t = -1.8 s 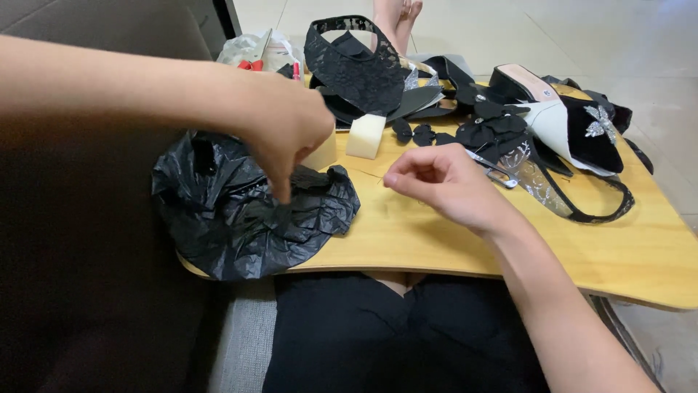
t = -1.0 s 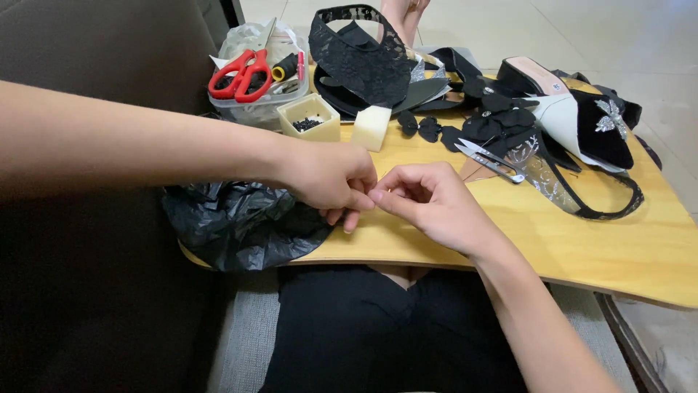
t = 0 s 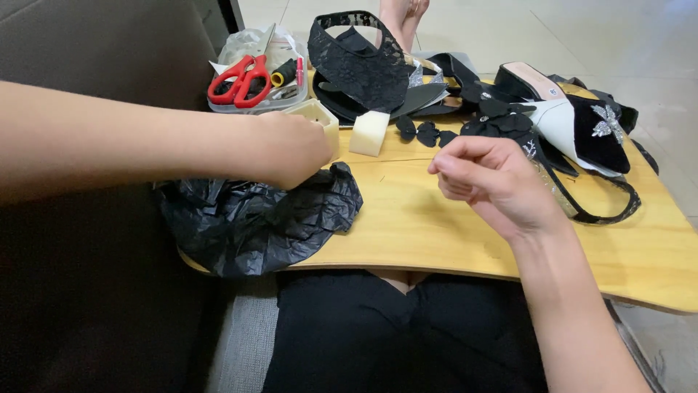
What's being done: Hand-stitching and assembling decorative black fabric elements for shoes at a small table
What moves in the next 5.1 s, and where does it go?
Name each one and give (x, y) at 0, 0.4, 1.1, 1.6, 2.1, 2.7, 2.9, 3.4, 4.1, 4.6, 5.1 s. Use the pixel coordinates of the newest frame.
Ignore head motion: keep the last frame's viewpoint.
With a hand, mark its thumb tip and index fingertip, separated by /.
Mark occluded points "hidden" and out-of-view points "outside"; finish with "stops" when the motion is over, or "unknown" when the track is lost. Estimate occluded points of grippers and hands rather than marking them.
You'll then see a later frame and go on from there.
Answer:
needle with black thread: (404, 160) (383, 185) (375, 194) (370, 193) (383, 162) (388, 158) (397, 161) (403, 167) (409, 166) (398, 162) (395, 165)
left hand: (299, 168)/(301, 163) (308, 158)/(323, 132) (383, 202)/(390, 153) (367, 205)/(369, 194) (317, 162)/(309, 171) (320, 168)/(318, 167) (326, 183)/(326, 179) (341, 180)/(341, 175) (359, 169)/(363, 168) (313, 169)/(313, 169) (309, 172)/(313, 171)
right hand: (438, 161)/(432, 168) (402, 195)/(398, 197) (371, 201)/(369, 202) (376, 197)/(370, 197) (413, 166)/(407, 168) (422, 162)/(417, 163) (436, 158)/(433, 158) (435, 162)/(432, 161) (444, 160)/(440, 160) (437, 163)/(433, 162) (432, 164)/(427, 162)

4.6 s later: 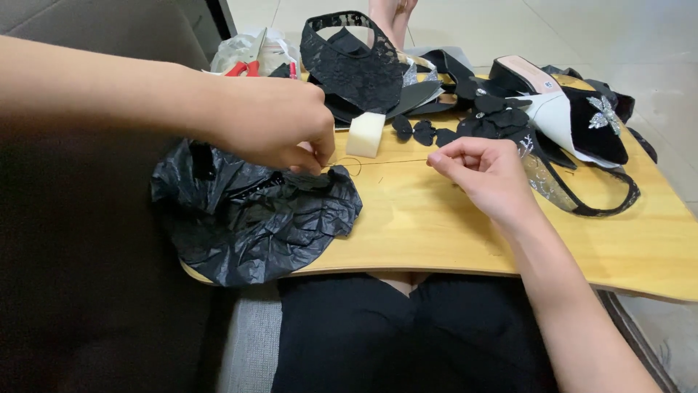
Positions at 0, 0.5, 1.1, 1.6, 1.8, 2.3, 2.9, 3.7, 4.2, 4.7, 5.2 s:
needle with black thread: (393, 162) (390, 165) (398, 162) (396, 172) (370, 179) (367, 184) (395, 170) (409, 160) stops
left hand: (307, 171)/(307, 171) (303, 174)/(306, 173) (334, 187)/(331, 181) (309, 173)/(308, 161) (340, 182)/(336, 175) (373, 192)/(365, 202) (360, 184)/(359, 187) (360, 174)/(352, 175) (356, 178)/(353, 179) (348, 183)/(350, 180) (324, 174)/(325, 170)
right hand: (433, 161)/(428, 160) (428, 162)/(423, 159) (443, 152)/(442, 152) (472, 146)/(472, 123) (372, 182)/(365, 145) (365, 188)/(365, 178) (418, 161)/(415, 173) (444, 145)/(437, 154) (440, 149)/(434, 158) (448, 149)/(441, 158) (457, 159)/(455, 173)

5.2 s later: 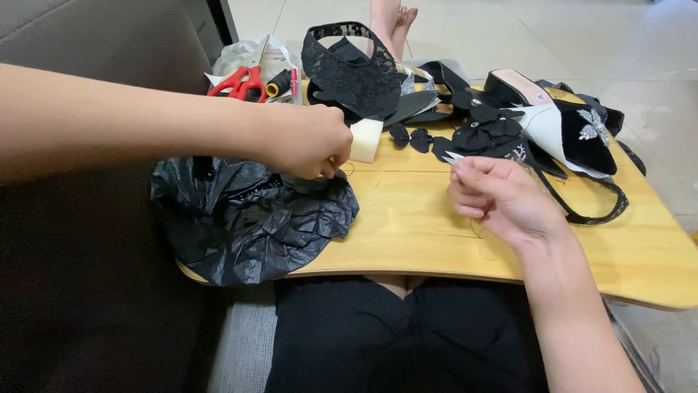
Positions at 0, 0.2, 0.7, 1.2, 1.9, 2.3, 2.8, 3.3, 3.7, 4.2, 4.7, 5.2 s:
needle with black thread: (406, 169) (403, 168) (402, 158) (403, 157) (413, 172) (414, 169) (418, 169) (415, 167) (419, 176) (409, 184) (425, 171) (426, 165)
left hand: (325, 179)/(326, 175) (305, 169)/(306, 167) (266, 159)/(249, 167) (261, 163)/(247, 170) (296, 180)/(303, 176) (291, 178)/(298, 178) (280, 181)/(287, 181) (279, 182)/(284, 183) (298, 184)/(302, 190) (283, 183)/(286, 191) (345, 158)/(342, 153) (340, 163)/(342, 159)
right hand: (454, 165)/(452, 179) (459, 163)/(456, 178) (501, 148)/(501, 163) (511, 139)/(507, 151) (544, 130)/(533, 143) (549, 131)/(534, 144) (552, 130)/(535, 143) (546, 131)/(530, 145) (553, 130)/(539, 142) (533, 119)/(519, 134) (533, 114)/(519, 134) (536, 111)/(521, 128)

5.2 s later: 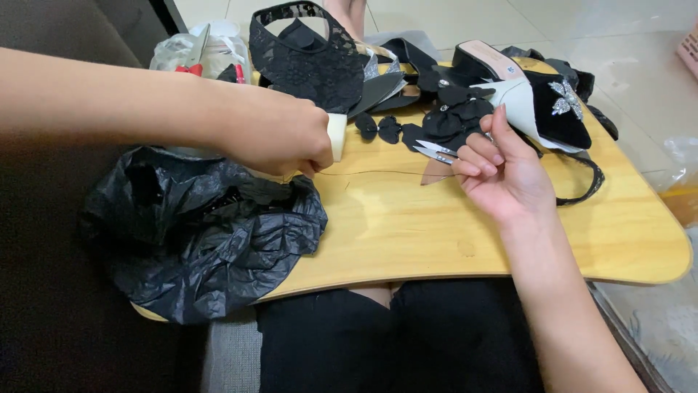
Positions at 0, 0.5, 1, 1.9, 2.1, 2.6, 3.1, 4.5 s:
needle with black thread: (393, 171) (392, 195) (377, 204) (386, 200) (392, 199) (404, 193) (420, 197) (417, 193)
black fabric petal pieces: (378, 128) (378, 128) (378, 128) (378, 128) (378, 128) (378, 128) (378, 128) (390, 136)
left hand: (297, 178)/(300, 172) (299, 206)/(296, 199) (246, 216)/(245, 209) (241, 242)/(237, 239) (252, 266)/(270, 223) (309, 167)/(311, 165) (380, 168)/(380, 157) (387, 143)/(373, 122)
right hand: (506, 103)/(491, 123) (518, 108)/(503, 126) (481, 121)/(467, 140) (487, 115)/(476, 136) (508, 109)/(502, 129) (512, 129)/(510, 131) (464, 142)/(457, 150) (458, 161)/(450, 168)

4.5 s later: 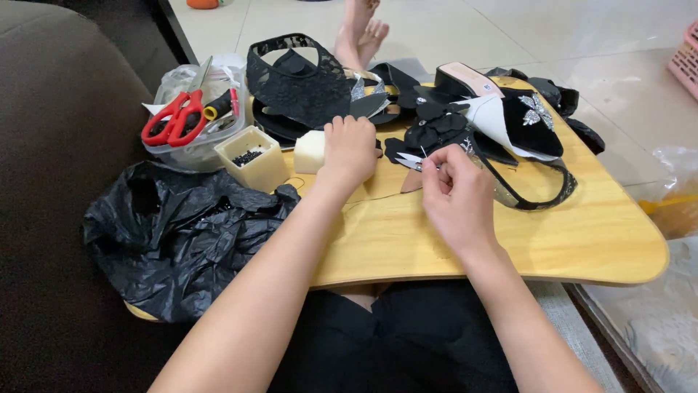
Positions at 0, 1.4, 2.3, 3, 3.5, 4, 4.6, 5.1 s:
needle with black thread: (395, 194) (368, 203) (356, 206) (365, 207) (369, 206) (369, 206) (367, 206) (374, 203)
black fabric petal pieces: (377, 146) (344, 161) (340, 162) (348, 158) (348, 157) (354, 157) (340, 166) (352, 160)
left hand: (374, 152)/(361, 133) (356, 172)/(331, 148) (352, 165)/(343, 154) (348, 158)/(358, 167) (351, 160)/(358, 168) (355, 169)/(355, 168) (346, 162)/(353, 163) (348, 166)/(358, 172)
right hand: (431, 164)/(425, 170) (393, 167)/(381, 166) (371, 169)/(360, 171) (385, 163)/(374, 163) (387, 160)/(375, 158) (391, 159)/(381, 158) (382, 164)/(371, 161) (396, 158)/(384, 155)

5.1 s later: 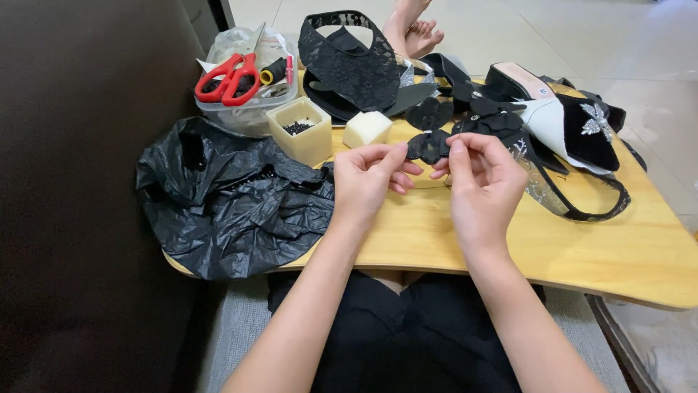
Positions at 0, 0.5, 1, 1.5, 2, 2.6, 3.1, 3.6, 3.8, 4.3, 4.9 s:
needle with black thread: (428, 187) (427, 187) (428, 187) (427, 187) (428, 189) (424, 189) (410, 190) (417, 188) (417, 187) (433, 184) (444, 187)
black fabric petal pieces: (429, 135) (429, 135) (430, 136) (431, 135) (431, 135) (415, 137) (404, 140) (388, 140) (394, 142) (413, 160) (417, 174)
left hand: (402, 148)/(409, 156) (402, 147)/(409, 155) (404, 149)/(410, 155) (408, 145)/(411, 155) (417, 148)/(415, 155) (424, 159)/(415, 155) (396, 138)/(395, 134) (379, 134)/(381, 130) (385, 135)/(386, 133) (413, 147)/(414, 142) (422, 160)/(421, 157)
right hand: (458, 143)/(446, 140) (458, 143)/(448, 139) (458, 143)/(448, 140) (459, 142)/(449, 138) (457, 145)/(448, 140) (446, 148)/(435, 144) (434, 151)/(423, 147) (466, 138)/(452, 139) (457, 139)/(445, 136) (451, 138)/(443, 134) (429, 148)/(430, 146)

